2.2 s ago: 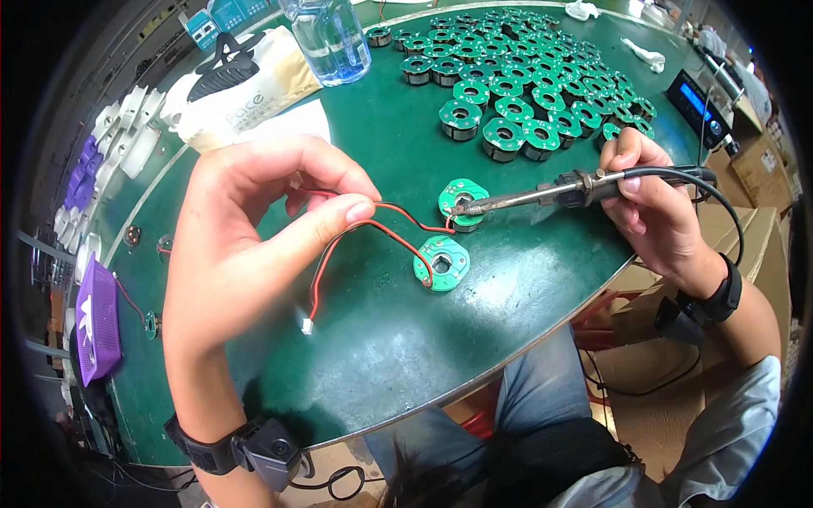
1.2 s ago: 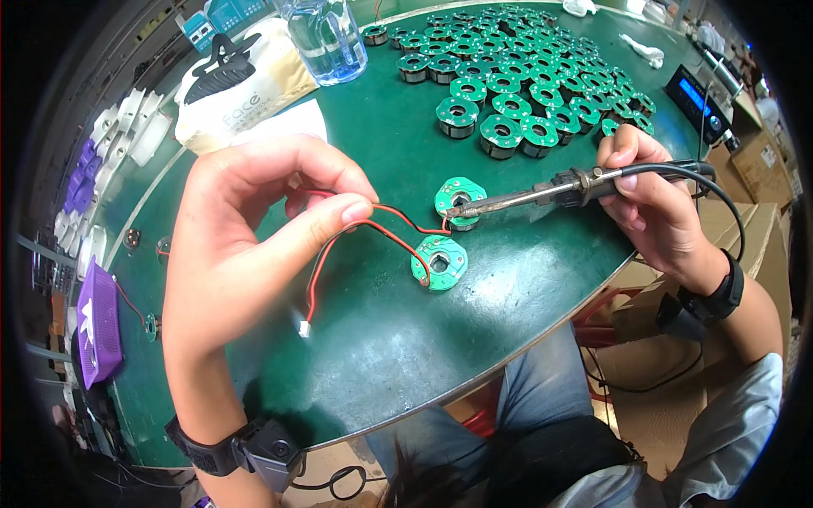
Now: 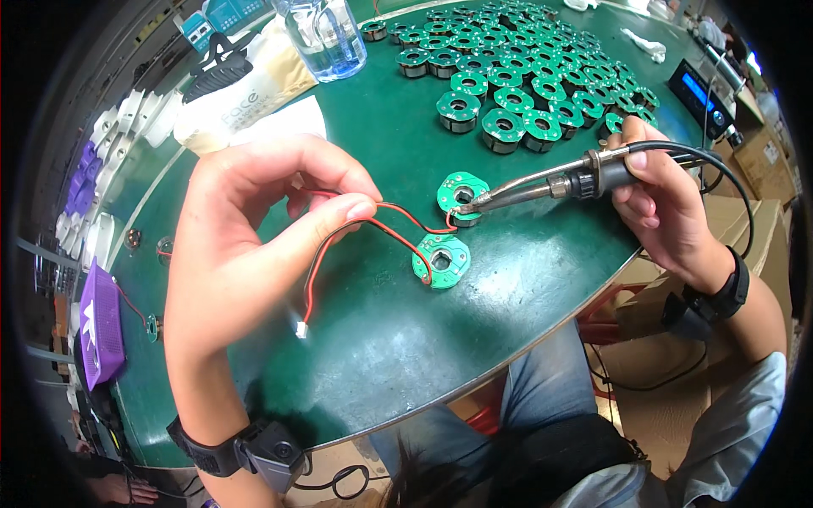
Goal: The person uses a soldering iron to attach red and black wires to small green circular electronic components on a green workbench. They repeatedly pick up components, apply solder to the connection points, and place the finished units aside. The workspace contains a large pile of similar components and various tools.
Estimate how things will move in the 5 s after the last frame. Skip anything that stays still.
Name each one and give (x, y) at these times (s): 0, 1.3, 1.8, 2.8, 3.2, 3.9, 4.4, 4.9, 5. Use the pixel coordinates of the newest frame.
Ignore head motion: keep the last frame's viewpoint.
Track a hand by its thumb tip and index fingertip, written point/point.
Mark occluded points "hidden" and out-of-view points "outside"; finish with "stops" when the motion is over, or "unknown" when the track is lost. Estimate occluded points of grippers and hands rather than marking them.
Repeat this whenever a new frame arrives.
soldering iron: (591, 177) (590, 181) (602, 161) (581, 177) (581, 175) (579, 177) (586, 158) (578, 161) (572, 162)
green circular component: (462, 197) (462, 197) (462, 197) (462, 197) (462, 197) (462, 197) (457, 200) (429, 201) (429, 199)
red and black wire lead: (387, 206) (376, 200) (374, 192) (376, 191) hidden hidden (356, 170) (365, 125) (359, 122)
right hand: (633, 151)/(643, 177) (640, 166)/(640, 158) (643, 148)/(636, 141) (632, 168)/(622, 155) (632, 171)/(622, 153) (633, 173)/(623, 154) (637, 153)/(621, 141) (633, 156)/(618, 144) (627, 156)/(616, 145)

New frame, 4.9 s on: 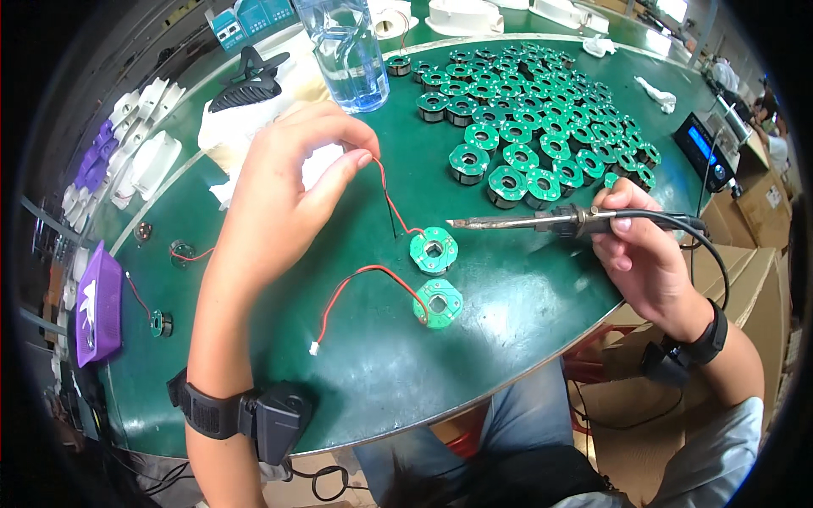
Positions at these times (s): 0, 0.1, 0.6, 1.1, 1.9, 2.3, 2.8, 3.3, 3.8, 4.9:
soldering iron: (572, 221) (566, 221) (553, 220) (557, 224) (570, 227) (592, 201) (574, 218) (622, 179) (589, 232) (584, 223)
green circular component: (433, 250) (433, 249) (434, 247) (434, 247) (434, 246) (446, 256) (438, 253) (436, 250) (471, 260) (465, 259)
red and black wire lead: (382, 171) (378, 169) (373, 169) (372, 174) (379, 192) (389, 232) (394, 200) (376, 184) (400, 194) (404, 187)
left hand: (359, 154)/(360, 151) (357, 155)/(358, 152) (352, 155)/(352, 155) (345, 163)/(344, 158) (355, 179)/(351, 186) (382, 218)/(374, 232) (377, 188)/(376, 199) (364, 173)/(377, 189) (386, 177)/(395, 195) (386, 166)/(394, 181)
right hand: (622, 220)/(611, 207) (617, 219)/(608, 208) (607, 215)/(595, 210) (608, 214)/(604, 216) (611, 218)/(618, 213) (631, 199)/(631, 200) (616, 213)/(608, 197) (663, 184)/(652, 174) (636, 221)/(629, 209) (626, 208)/(624, 195)

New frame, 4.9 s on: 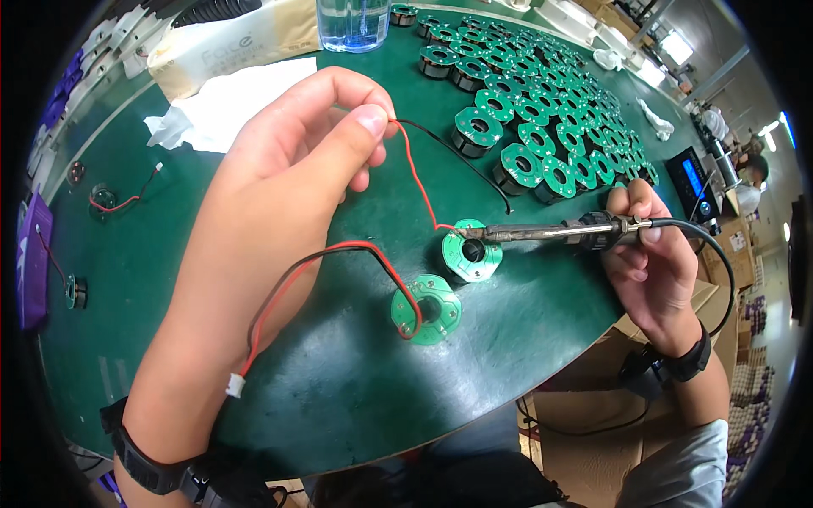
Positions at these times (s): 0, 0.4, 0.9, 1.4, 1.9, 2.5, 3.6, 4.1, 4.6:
soldering iron: (594, 231) (598, 233) (638, 260) (637, 304) (627, 308) (625, 302) (636, 300) (628, 299) (626, 298)
red and black wire lead: (405, 136) (412, 138) (431, 143) (472, 179) (477, 188) (475, 185) (476, 175) stops
left hand: (388, 100)/(391, 126) (394, 103)/(400, 129) (401, 112)/(412, 150) (437, 159)/(437, 195) (445, 170)/(437, 207) (444, 164)/(439, 211) (449, 145)/(445, 197) (448, 154)/(442, 199) (448, 156)/(442, 200)
right hand: (648, 226)/(642, 211) (649, 226)/(643, 211) (695, 262)/(691, 242) (689, 327)/(701, 295) (683, 335)/(694, 298) (685, 321)/(693, 291) (698, 318)/(703, 290) (691, 313)/(695, 286) (682, 313)/(690, 286)

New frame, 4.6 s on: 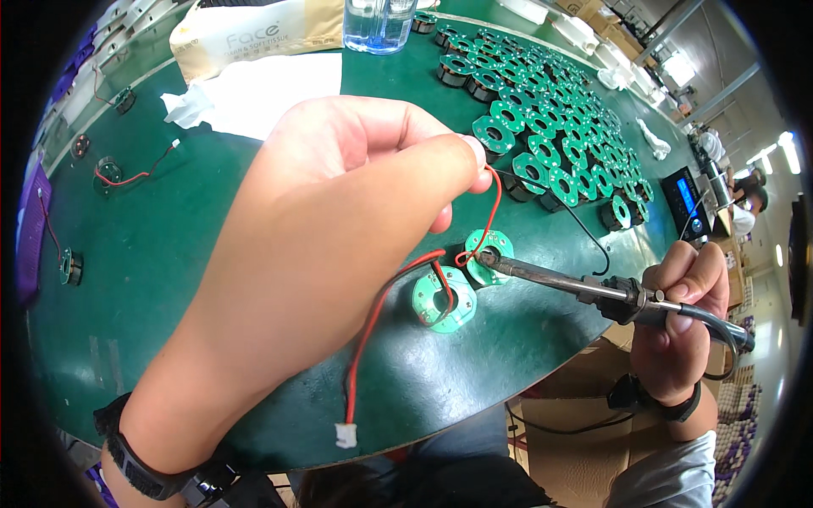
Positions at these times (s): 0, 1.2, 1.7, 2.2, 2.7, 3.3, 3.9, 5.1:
soldering iron: (622, 300) (672, 271) (661, 267) (671, 245) (687, 224) (683, 224) (690, 247) (650, 313)
green circular component: (489, 257) (489, 257) (489, 257) (489, 257) (489, 257) (469, 246) (476, 386) (502, 336)
red and black wire lead: (498, 180) (442, 160) (432, 137) (441, 148) (441, 148) (450, 148) (563, 359) (572, 389)
green circular component with wires: (443, 300) (443, 300) (443, 300) (443, 300) (429, 295) (253, 248) stops
left hand: (479, 155)/(467, 196) (421, 140)/(414, 164) (350, 143)/(316, 144) (430, 429)/(411, 436) (467, 306)/(456, 304) (478, 277)/(424, 248) (436, 393)/(461, 337) (439, 319)/(506, 298)
right hand: (675, 312)/(682, 290) (724, 264)/(716, 259) (702, 262)/(701, 266) (708, 239)/(708, 252) (719, 224)/(715, 233) (718, 227)/(712, 224) (724, 253)/(717, 247) (699, 319)/(697, 278)

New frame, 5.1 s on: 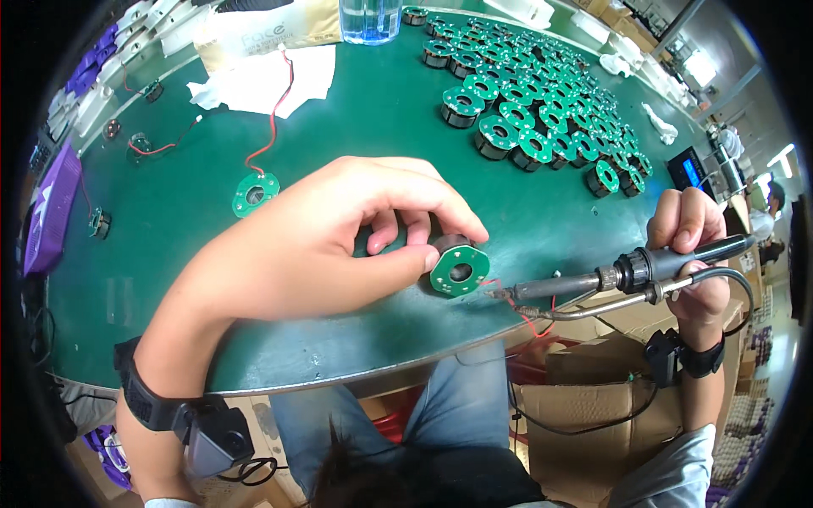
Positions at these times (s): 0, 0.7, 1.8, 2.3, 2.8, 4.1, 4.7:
soldering iron: (635, 271) (676, 207) (657, 236) (639, 251) (642, 244) (649, 214) (622, 243)
green circular component: (459, 269) (442, 215) (445, 220) (452, 230) (452, 225) (468, 233) (481, 259)
red and black wire lead: (533, 330) (535, 259) (363, 300) (447, 335) (400, 314) (446, 211) (440, 243)
left hand: (405, 256)/(470, 239) (425, 249)/(448, 197) (450, 199)/(448, 201) (462, 210)/(456, 211) (416, 289)/(384, 285) (434, 216)/(420, 223) (410, 252)/(428, 242)
right hand: (689, 274)/(687, 234) (722, 219)/(709, 193) (711, 245)/(701, 209) (700, 266)/(696, 222) (700, 259)/(693, 221) (704, 227)/(693, 205) (678, 242)/(671, 222)

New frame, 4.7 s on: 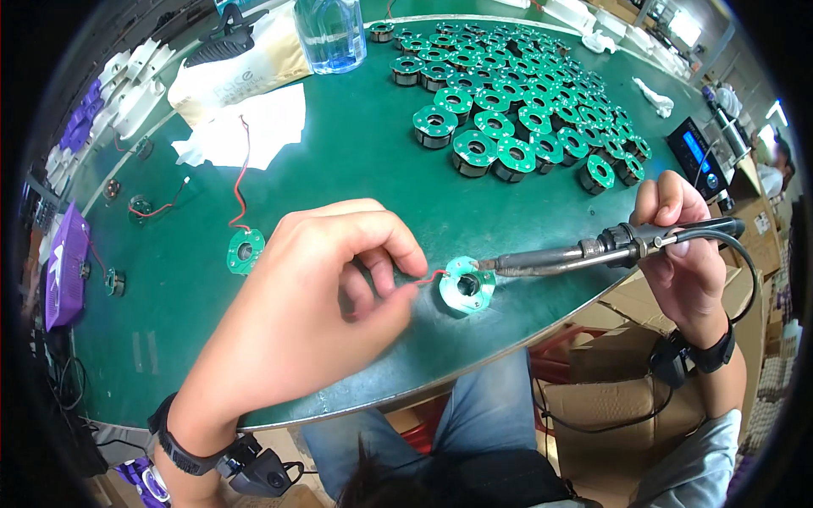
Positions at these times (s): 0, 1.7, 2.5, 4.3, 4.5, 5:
red and black wire lead: (417, 282) (386, 282) stops
left hand: (397, 287)/(411, 277) (397, 271)/(393, 273) stops
right hand: (677, 239)/(670, 216) (662, 231)/(659, 216) (663, 240)/(660, 220) stops

